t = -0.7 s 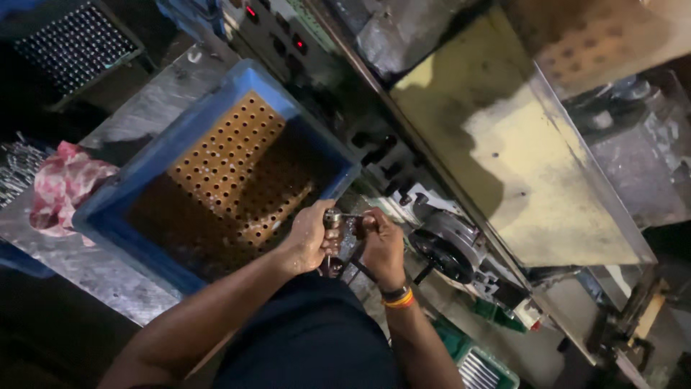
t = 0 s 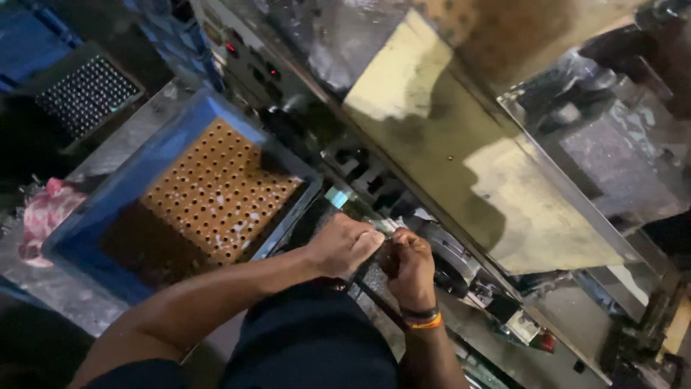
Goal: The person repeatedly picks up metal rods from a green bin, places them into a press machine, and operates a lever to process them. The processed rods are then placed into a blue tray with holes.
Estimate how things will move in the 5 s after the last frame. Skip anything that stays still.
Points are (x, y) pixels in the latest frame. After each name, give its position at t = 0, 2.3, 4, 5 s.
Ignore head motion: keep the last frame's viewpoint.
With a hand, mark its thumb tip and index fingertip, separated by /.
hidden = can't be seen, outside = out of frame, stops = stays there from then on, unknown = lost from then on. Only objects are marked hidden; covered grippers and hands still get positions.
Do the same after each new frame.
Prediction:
shiny metal rod: (385, 234) (502, 38) hidden (505, 385)
left hand: (372, 235)/(361, 242) (506, 48)/(502, 47) outside outside/(524, 388)
right hand: (405, 232)/(400, 251) (663, 273)/(685, 284) (469, 344)/(475, 332) outside

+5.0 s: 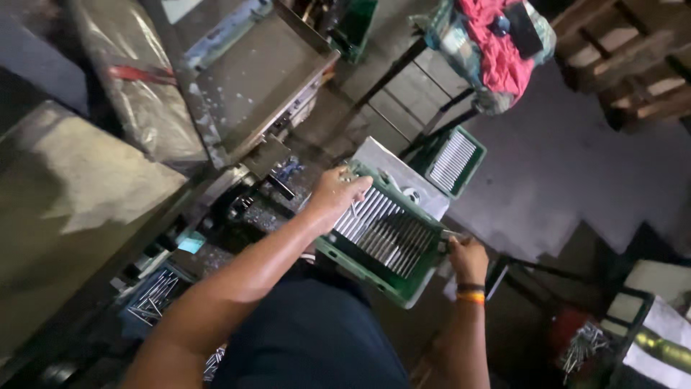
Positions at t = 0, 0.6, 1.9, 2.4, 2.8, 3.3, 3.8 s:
shiny metal rod: (353, 207) (384, 246) (362, 231) (375, 221) (360, 197) hidden hidden
small flat metal gauge plate: (453, 234) (405, 224) (447, 226) (448, 219) stops
left hand: (375, 175)/(369, 180) (386, 188)/(382, 216) (388, 201)/(377, 215) (386, 204)/(364, 215) (339, 157)/(347, 175) (371, 197)/(363, 189) (351, 195)/(341, 179)
right hand: (452, 237)/(462, 240) (398, 230)/(398, 224) (444, 226)/(454, 222) (386, 212)/(380, 223) (373, 205)/(373, 200) (402, 216)/(399, 210) (391, 232)/(400, 218)

